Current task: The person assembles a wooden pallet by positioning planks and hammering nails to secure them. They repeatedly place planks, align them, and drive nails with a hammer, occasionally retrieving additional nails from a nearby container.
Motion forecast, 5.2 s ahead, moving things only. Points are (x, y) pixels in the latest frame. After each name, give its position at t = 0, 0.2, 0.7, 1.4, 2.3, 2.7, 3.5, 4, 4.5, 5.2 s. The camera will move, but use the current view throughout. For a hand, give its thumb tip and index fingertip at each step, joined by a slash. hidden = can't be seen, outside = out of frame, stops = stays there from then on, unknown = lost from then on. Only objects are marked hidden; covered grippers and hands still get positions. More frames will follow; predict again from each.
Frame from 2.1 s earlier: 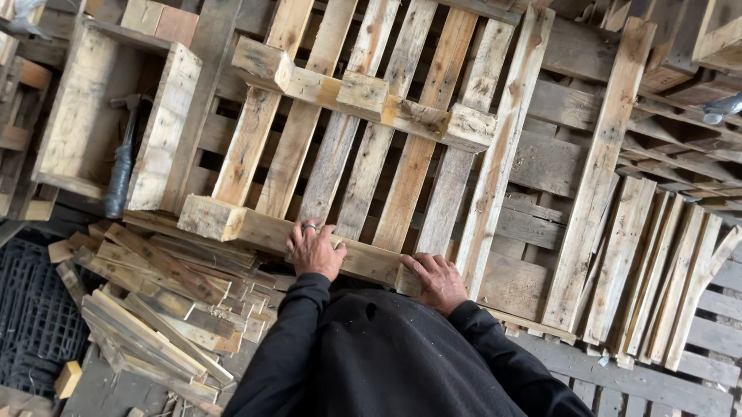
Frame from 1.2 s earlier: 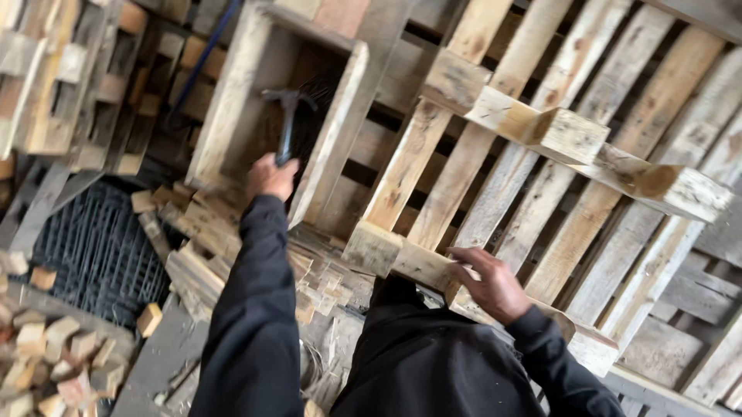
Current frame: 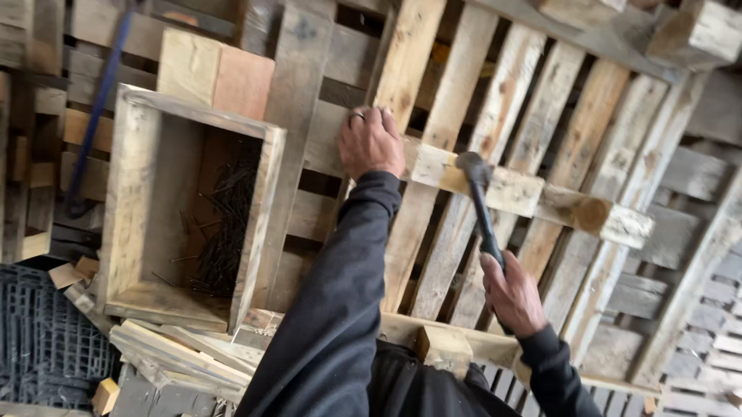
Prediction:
claw hammer with black grip: (483, 220) (470, 228) (452, 269) (450, 228) (674, 241) (596, 264) (622, 245) (668, 250) (622, 287) (637, 288)
left hand: (388, 111)/(379, 112) (389, 115)/(378, 117) (381, 114)/(374, 121) (380, 114)/(373, 120) (501, 159)/(481, 146) (503, 160)/(493, 147) (498, 162)/(487, 151) (501, 158)/(489, 148) (498, 160)/(485, 154) (500, 159)/(486, 155)
right hand: (487, 264)/(487, 273) (460, 268)/(459, 253) (464, 284)/(476, 268) (456, 269)/(452, 280) (677, 316)/(645, 302) (623, 296)/(608, 324) (622, 294)/(605, 299) (680, 315)/(649, 329) (598, 322)/(581, 312) (638, 327)/(614, 333)

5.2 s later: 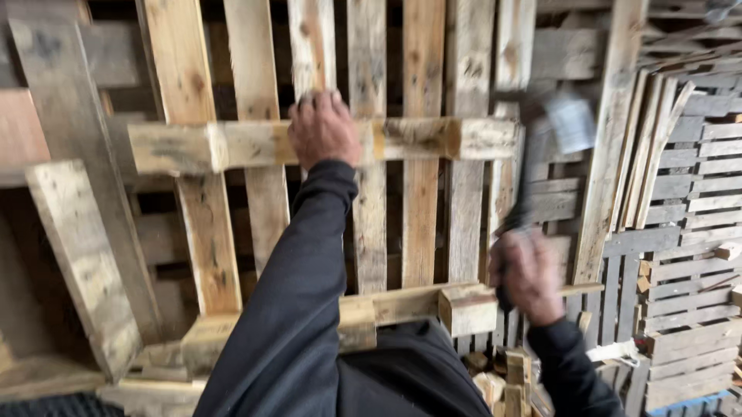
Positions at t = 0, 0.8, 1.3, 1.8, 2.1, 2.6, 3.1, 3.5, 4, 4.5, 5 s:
claw hammer with black grip: (524, 185) (533, 212) (466, 216) (432, 321) (449, 368) outside (455, 388) outside (444, 380) (502, 387) (417, 364)
left hand: (336, 96)/(328, 96) (341, 94)/(332, 94) (336, 93)/(328, 90) (358, 212)/(352, 194) (359, 301)/(356, 295) (347, 294)/(345, 282) (348, 293)/(345, 280) (346, 284)/(342, 274) (344, 287)/(340, 278) stops
right hand: (510, 229)/(497, 242) (498, 238)/(487, 239) (454, 240)/(453, 242) (430, 357)/(426, 363) (426, 402)/(424, 404) outside (420, 412)/(419, 406) (432, 416)/outside (413, 408)/(412, 403) outside (427, 403)/(440, 391)

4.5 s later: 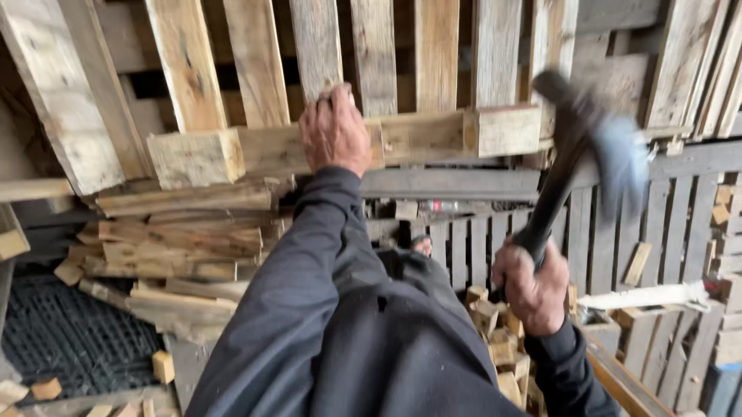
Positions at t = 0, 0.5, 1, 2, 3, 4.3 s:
claw hammer with black grip: (556, 191) (443, 217) (466, 216) (578, 242) (346, 295) (381, 94)
left hand: (350, 102)/(345, 87) (345, 102)/(340, 89) (349, 102)/(340, 91) (348, 100)/(344, 95) (152, 97)/(176, 114) (161, 90)/(182, 104)
right hand: (508, 264)/(506, 253) (456, 259)/(473, 249) (472, 263)/(480, 254) (510, 261)/(498, 256) (379, 280)/(385, 247) (370, 184)/(371, 194)

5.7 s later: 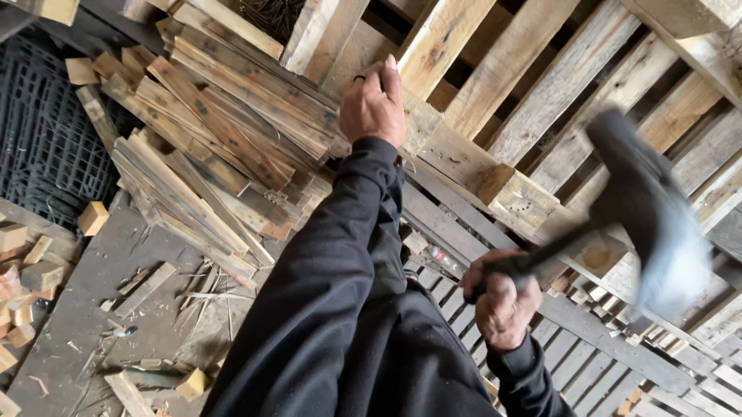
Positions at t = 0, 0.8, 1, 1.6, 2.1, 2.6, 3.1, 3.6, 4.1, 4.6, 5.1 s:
claw hammer with black grip: (574, 241) (471, 233) (448, 241) (459, 237) (463, 231) (459, 233) (536, 117) (582, 48) (582, 48) (582, 48) hidden
left hand: (389, 61)/(384, 69) (387, 65)/(382, 62) (386, 65)/(381, 67) (388, 64)/(380, 78) (388, 69)/(383, 80) (388, 67)/(379, 83) (390, 83)/(387, 87) (359, 33)/(357, 34) (389, 217)/(381, 221) (384, 251)/(373, 249) (311, 230)/(305, 230)
right hand: (493, 273)/(486, 261) (453, 288)/(467, 275) (444, 286)/(458, 279) (438, 273)/(444, 276) (440, 272)/(449, 270) (437, 265)/(438, 274) (540, 195)/(561, 182) (526, 113)/(547, 81) (424, 174)/(423, 168) (447, 154)/(444, 148) (328, 246)/(328, 242)

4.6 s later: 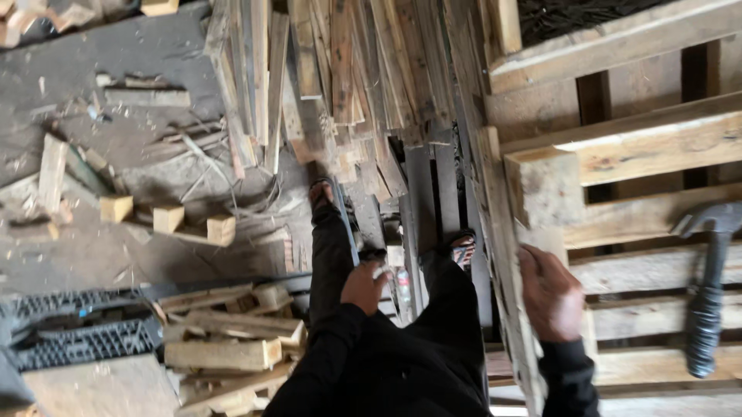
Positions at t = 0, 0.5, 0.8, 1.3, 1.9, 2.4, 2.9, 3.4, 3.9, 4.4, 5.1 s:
orange-stained plank with dark nail marks: (344, 58) (344, 58) (344, 58) (343, 55) (300, 56) (293, 60) (278, 58) (285, 61) (298, 107) (339, 132) (334, 130)
tan wooden plank: hidden hidden hidden hidden (327, 58) (332, 68) (327, 65) (344, 58) (309, 113) (352, 136) (348, 135)
brown plank with orange patches and nail holes: hidden (404, 59) (404, 59) (404, 59) (404, 59) (404, 59) (404, 59) (404, 59) (404, 59) (404, 59) (424, 85)
pale yellow plank: hidden hidden (315, 56) (327, 63) (313, 54) (318, 63) (320, 67) (338, 66) (330, 65) stops
left hand: (390, 273)/(380, 262) (341, 200)/(333, 194) (339, 119)/(327, 113) (339, 92)/(328, 98) (310, 110)/(343, 118) (307, 67)/(322, 88) (279, 66)/(292, 83) (290, 76)/(313, 98) (292, 167)/(313, 177) (359, 193)/(361, 204) (351, 181)/(360, 197)
right hand: (528, 259)/(530, 251) (355, 233)/(356, 229) (331, 131)/(335, 137) (334, 84)/(358, 87) (316, 136)/(340, 111) (329, 85)/(328, 94) (320, 93)/(341, 87) (337, 77)/(359, 71) (306, 184)/(315, 161) (398, 129)/(426, 110) (429, 131)/(432, 135)

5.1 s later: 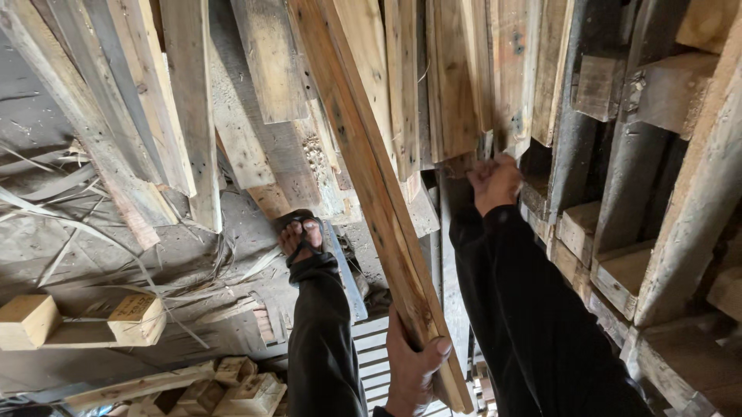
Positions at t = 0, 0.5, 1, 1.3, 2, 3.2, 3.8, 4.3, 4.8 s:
orange-stained plank with dark nail marks: (369, 191) (360, 189) (396, 215) (407, 220) hidden outside outside outside outside
tan wooden plank: (385, 185) (372, 188) (422, 213) (437, 218) hidden outside hidden hidden hidden
brown plank with orange patches and nail holes: (511, 70) (503, 79) (493, 244) (496, 251) hidden outside stops
left hand: (448, 338)/(414, 294) (420, 335)/(407, 285) (464, 332)/(471, 310) (493, 307)/(493, 301) outside outside outside outside outside
right hand: (497, 144)/(491, 144) (509, 185)/(495, 162) (515, 358)/(476, 343) (492, 302)/(437, 306) outside outside outside outside outside

